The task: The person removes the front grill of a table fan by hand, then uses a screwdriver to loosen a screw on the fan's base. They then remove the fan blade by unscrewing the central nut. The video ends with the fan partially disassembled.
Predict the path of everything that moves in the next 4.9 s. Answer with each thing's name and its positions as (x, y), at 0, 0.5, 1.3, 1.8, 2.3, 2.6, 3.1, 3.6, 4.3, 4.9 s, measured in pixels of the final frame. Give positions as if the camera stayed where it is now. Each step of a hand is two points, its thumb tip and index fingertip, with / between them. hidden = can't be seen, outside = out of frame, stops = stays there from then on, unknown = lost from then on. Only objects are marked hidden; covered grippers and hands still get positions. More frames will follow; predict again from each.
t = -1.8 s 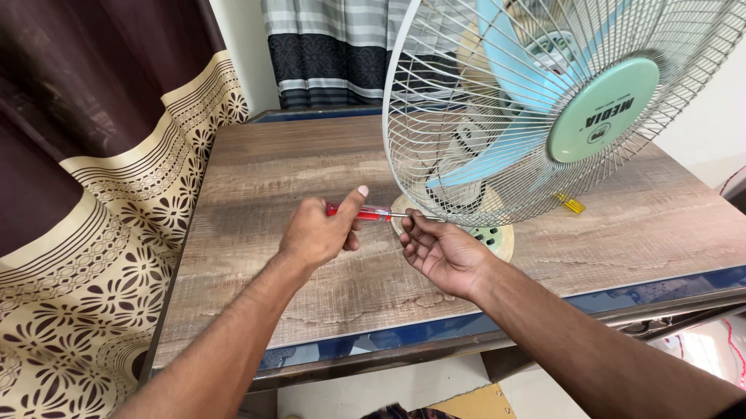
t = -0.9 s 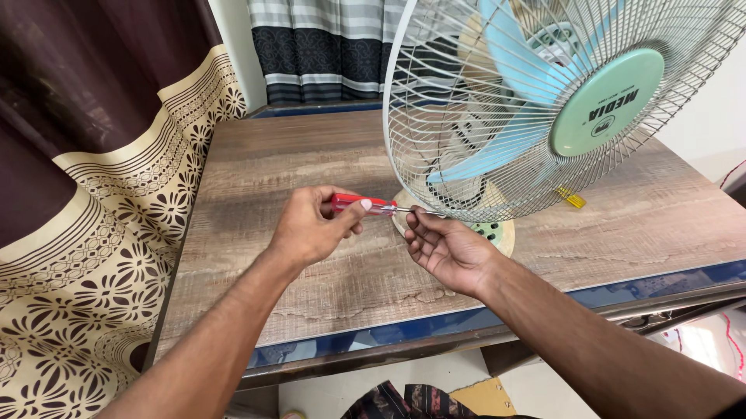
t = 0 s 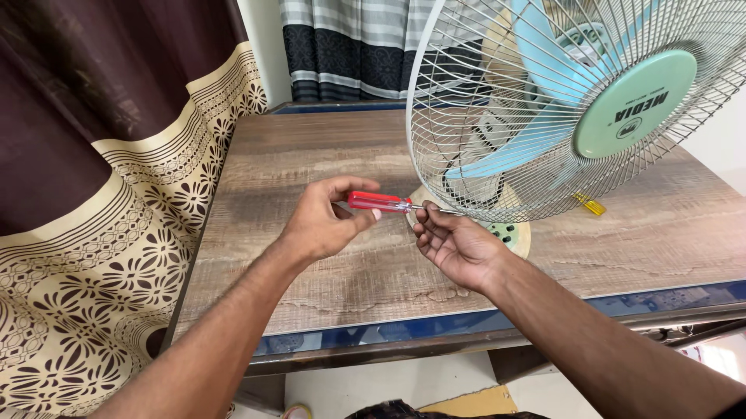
red-handled screwdriver: (400, 205) (400, 204) (397, 216) (402, 216) (402, 230) (391, 240) (430, 249) (488, 286) (712, 327) outside
left hand: (379, 218)/(377, 190) (383, 184)/(363, 224) (374, 231)/(376, 211) (386, 207)/(377, 221) (381, 208)/(372, 250) (364, 242)/(354, 257) (398, 279)/(402, 258) (454, 309)/(464, 299) (672, 348)/(674, 342) (719, 286)/(716, 271)
right hand: (430, 205)/(423, 212) (434, 206)/(427, 208) (432, 221)/(424, 220) (429, 218)/(423, 223) (430, 221)/(423, 229) (415, 234)/(408, 235) (450, 247)/(444, 234) (509, 277)/(500, 267) (724, 328)/(684, 334) outside/(722, 262)

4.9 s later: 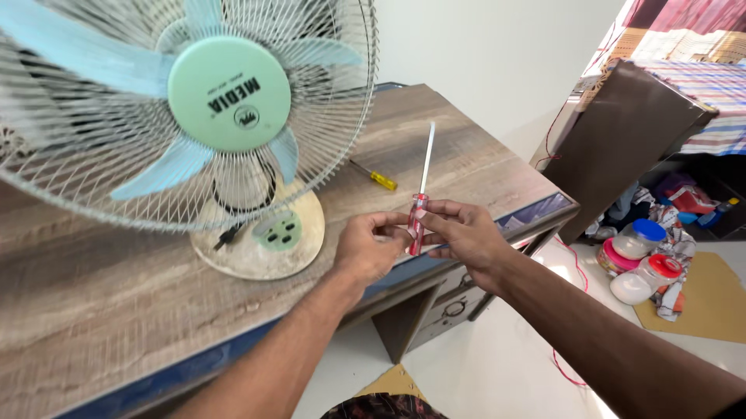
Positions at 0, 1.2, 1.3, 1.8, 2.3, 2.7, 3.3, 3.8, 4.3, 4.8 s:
red-handled screwdriver: (421, 200) (401, 149) (399, 150) (397, 162) (398, 174) (396, 181) stops
left hand: (410, 237)/(413, 223) (392, 176)/(375, 169) (393, 178)/(376, 170) (395, 181)/(390, 177) (397, 188)/(394, 188) (380, 182)/(376, 182) (336, 149)/(334, 139) (242, 50)/(232, 34) outside outside
right hand: (420, 215)/(415, 214) (410, 160)/(404, 156) (409, 161)/(403, 157) (405, 171)/(399, 169) (408, 184)/(401, 180) (392, 163)/(389, 163) (355, 117)/(354, 125) (307, 32)/(306, 43) outside/(288, 2) outside

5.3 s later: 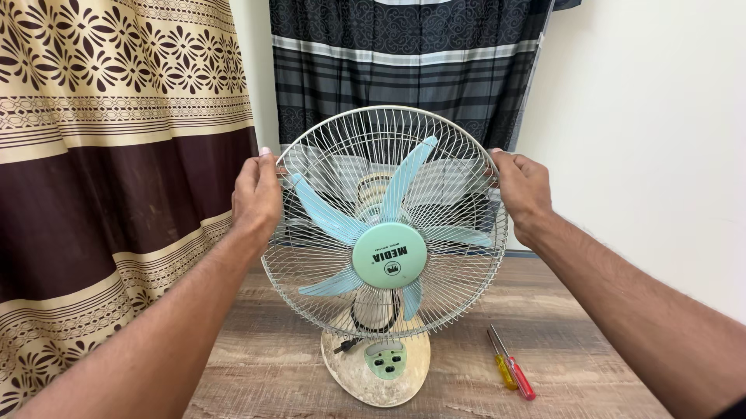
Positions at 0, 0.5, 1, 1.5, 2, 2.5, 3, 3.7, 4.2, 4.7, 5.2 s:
left hand: (263, 154)/(280, 173) (275, 152)/(277, 165) (275, 150)/(275, 162) (274, 155)/(272, 164) (278, 161)/(276, 168) (252, 199)/(274, 223) (265, 268)/(283, 283) (263, 274)/(294, 279) (265, 271)/(299, 276) (265, 274)/(298, 282) (266, 274)/(300, 276)
right hand: (495, 154)/(485, 170) (506, 149)/(490, 172) (518, 151)/(498, 169) (475, 121)/(478, 142) (428, 102)/(435, 113) (439, 104)/(447, 116) (427, 102)/(438, 109) (411, 97)/(421, 109) (428, 96)/(431, 102) (514, 170)/(498, 185) (524, 205)/(503, 216)

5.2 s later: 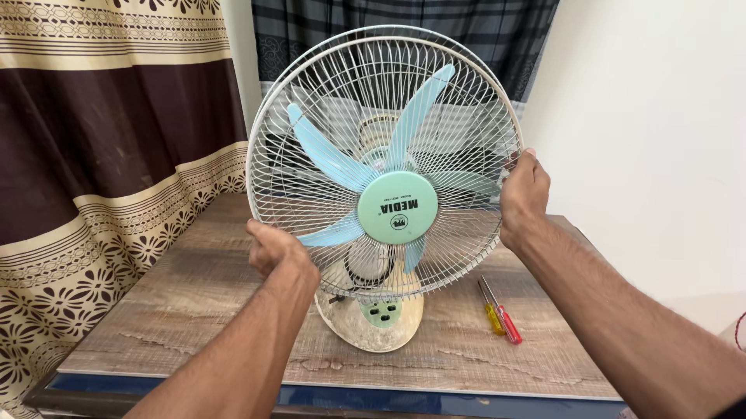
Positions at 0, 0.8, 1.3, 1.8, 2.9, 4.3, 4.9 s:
front fan grill with green badge and white rim: (396, 207) (401, 239) (422, 320) outside outside outside outside
left hand: (248, 226)/(286, 228) (244, 249)/(274, 242) (253, 324)/(293, 302) outside/(300, 410) outside/(228, 414) outside outside
right hand: (532, 154)/(507, 167) (550, 179)/(523, 180) (601, 241)/(557, 224) (727, 378)/(656, 359) outside outside outside/(410, 396)

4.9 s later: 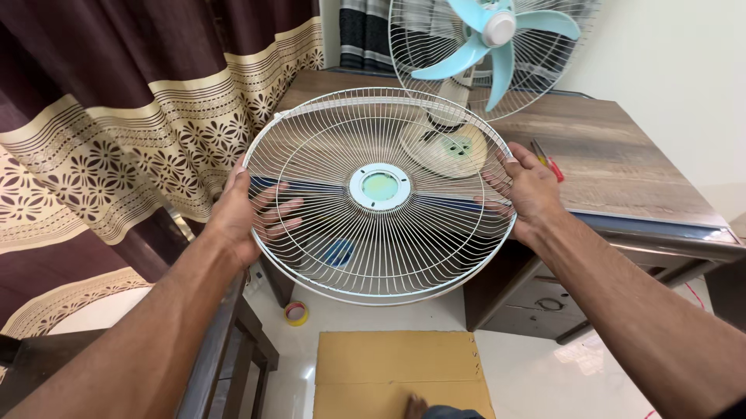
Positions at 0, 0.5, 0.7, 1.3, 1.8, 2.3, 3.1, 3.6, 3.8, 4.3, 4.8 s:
front fan grill with green badge and white rim: (380, 187) (324, 153) (314, 144) (324, 135) (323, 132) (324, 132) (323, 128) (320, 121) stops
left hand: (237, 172)/(242, 158) (196, 148)/(202, 135) (193, 140)/(196, 130) (232, 130)/(227, 119) (247, 133)/(246, 118) (254, 126)/(256, 117) (258, 123)/(246, 120) (269, 108)/(257, 100) (287, 101)/(279, 91) (334, 97)/(340, 91) (382, 89)/(387, 86)
right hand: (509, 160)/(505, 148) (426, 121)/(417, 109) (405, 116)/(405, 106) (397, 117)/(402, 110) (384, 122)/(391, 114) (381, 123)/(392, 117) (380, 117)/(399, 118) (381, 110)/(395, 111) (379, 110)/(388, 110) (392, 117)/(389, 119) (424, 102)/(419, 103)

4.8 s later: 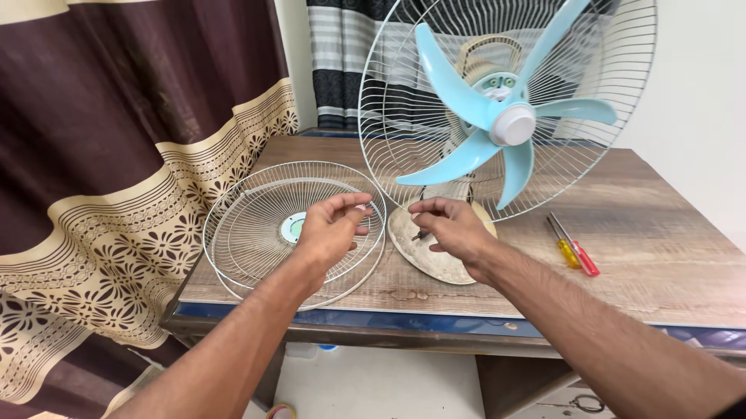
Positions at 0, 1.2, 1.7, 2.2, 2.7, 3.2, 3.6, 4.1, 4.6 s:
left hand: (361, 210)/(369, 201) (506, 156)/(447, 127) (507, 125)/(477, 122) (499, 117)/(488, 100) (511, 107)/(514, 92) (509, 113)/(511, 96) (510, 114)/(511, 98) (499, 117)/(498, 122) (498, 127)/(498, 115)
right hand: (418, 218)/(411, 213) (538, 158)/(581, 139) (525, 139)/(552, 121) (519, 132)/(557, 116) (517, 138)/(548, 110) (528, 123)/(562, 106) (526, 112)/(553, 117) (519, 140)/(539, 115) (538, 114)/(533, 140)

